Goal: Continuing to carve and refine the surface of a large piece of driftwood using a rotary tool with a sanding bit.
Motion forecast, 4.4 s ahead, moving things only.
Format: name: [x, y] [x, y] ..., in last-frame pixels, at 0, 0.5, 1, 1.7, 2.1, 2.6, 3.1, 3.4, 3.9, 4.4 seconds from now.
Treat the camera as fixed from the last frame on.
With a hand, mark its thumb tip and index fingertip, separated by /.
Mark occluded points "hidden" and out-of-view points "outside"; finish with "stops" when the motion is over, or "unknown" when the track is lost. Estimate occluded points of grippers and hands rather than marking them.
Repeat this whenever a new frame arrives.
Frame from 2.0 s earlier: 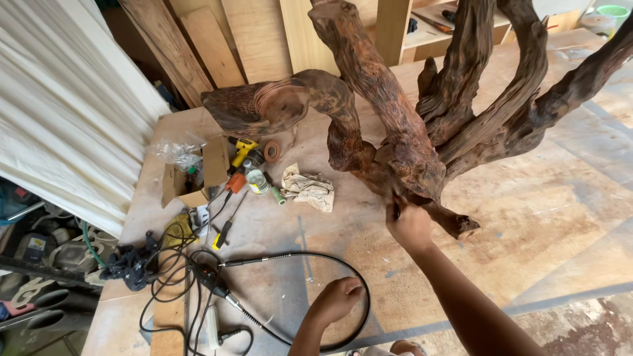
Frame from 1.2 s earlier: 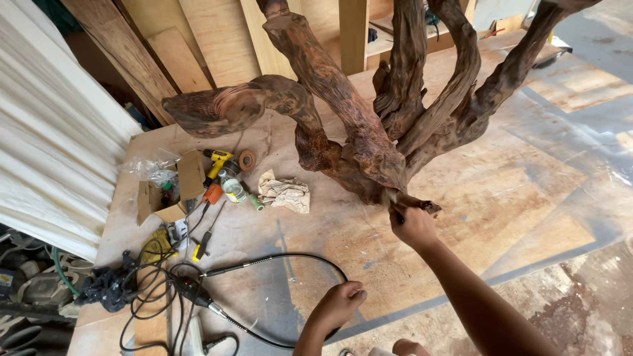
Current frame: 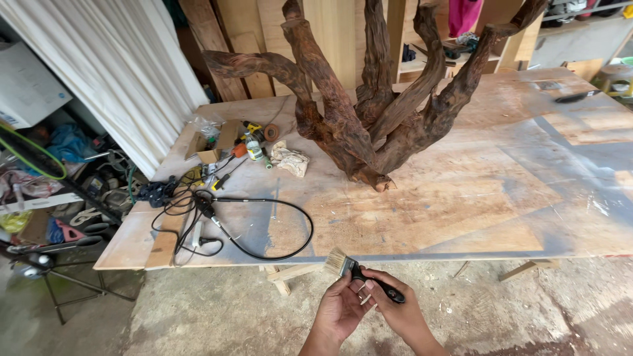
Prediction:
paintbrush with black handle: [360, 274] [364, 271] [385, 266] [361, 216] [349, 188] [344, 166] [319, 142] [308, 126] [339, 90] [352, 66]
left hand: [350, 278]/[361, 275] [362, 273]/[366, 272] [396, 273]/[394, 278] [371, 223]/[370, 232] [327, 187]/[330, 193] [314, 159]/[314, 130] [335, 202]/[335, 208] [330, 199]/[332, 201] [323, 119]/[316, 113] [337, 122]/[329, 121]
right hand: [369, 288]/[362, 279] [386, 296]/[382, 282] [398, 287]/[393, 274] [378, 230]/[371, 225] [356, 199]/[358, 194] [345, 173]/[344, 166] [312, 150]/[318, 162] [311, 143]/[312, 131] [344, 113]/[339, 100] [358, 92]/[350, 80]

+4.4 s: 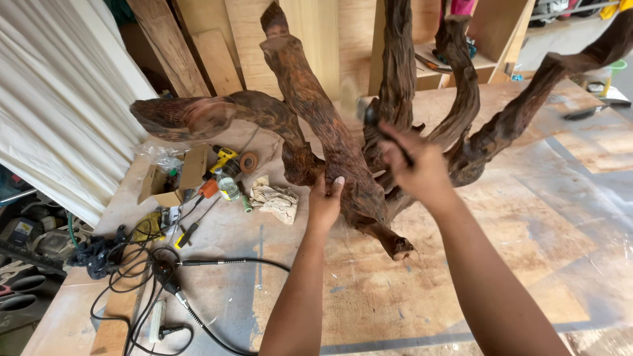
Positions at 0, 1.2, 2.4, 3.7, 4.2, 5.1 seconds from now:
paintbrush with black handle: [377, 124] [399, 208] [461, 222] [462, 184] [427, 225] [406, 168]
left hand: [344, 183]/[329, 175] [418, 284]/[407, 269] [428, 270]/[414, 248] [428, 272]/[420, 245] [427, 271]/[420, 244] [423, 269]/[416, 243]
right hand: [386, 162]/[374, 145] [416, 223]/[405, 210] [467, 232]/[460, 230] [463, 214]/[464, 193] [432, 228]/[424, 219] [429, 191]/[419, 172]

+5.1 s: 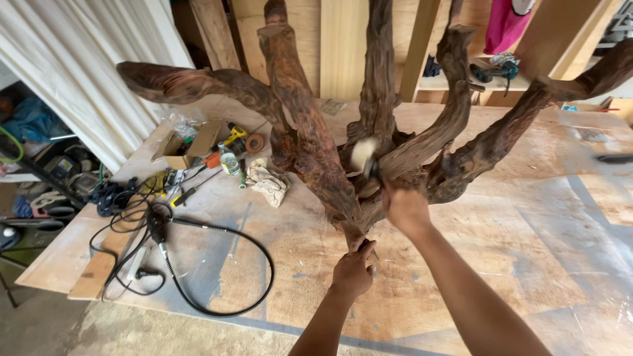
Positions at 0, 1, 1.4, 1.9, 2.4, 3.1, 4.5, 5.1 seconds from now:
paintbrush with black handle: [373, 170] [345, 325] [300, 346] outside outside outside outside [342, 284]
left hand: [373, 271]/[376, 246] outside outside outside outside outside outside [320, 210]/[314, 180]
right hand: [389, 196]/[385, 176] [367, 351]/outside outside outside outside outside outside [317, 309]/[319, 324]

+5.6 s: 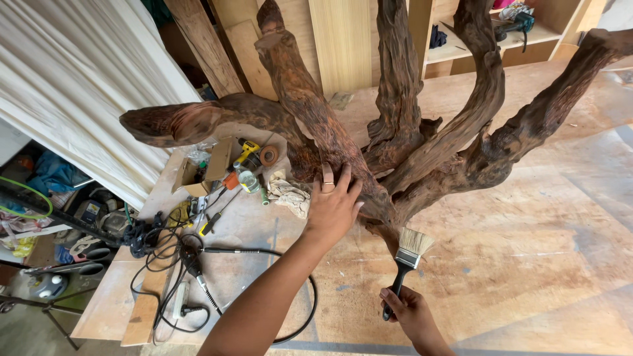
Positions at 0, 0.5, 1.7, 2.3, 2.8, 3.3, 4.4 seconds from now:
paintbrush with black handle: [404, 268] [394, 258] [379, 259] [387, 263] [372, 260] [366, 261] [355, 252]
left hand: [363, 207]/[360, 184] [368, 193]/[353, 166] [345, 170]/[320, 143] [340, 183]/[335, 184] [324, 188]/[325, 183] [321, 191]/[320, 185] [308, 177]/[315, 168]
right hand: [384, 295]/[386, 309] [377, 286]/[381, 301] [369, 291]/[371, 304] [377, 295]/[382, 308] [360, 290]/[365, 305] [351, 290]/[353, 303] [348, 280]/[349, 291]

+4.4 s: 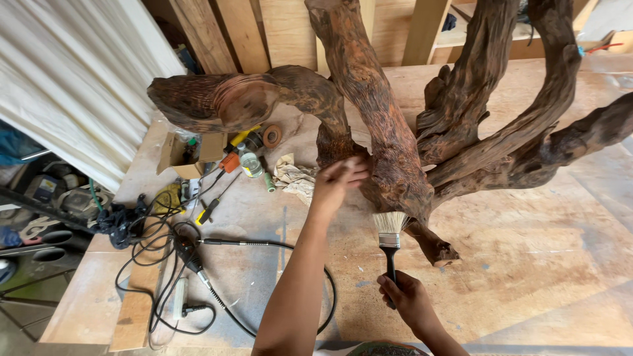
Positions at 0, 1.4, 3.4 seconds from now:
paintbrush with black handle: [390, 252] [375, 256] [426, 345]
left hand: [354, 172]/[357, 161] [340, 149]/[318, 131] unknown
right hand: [383, 283]/[384, 294] [384, 284]/[382, 295] outside

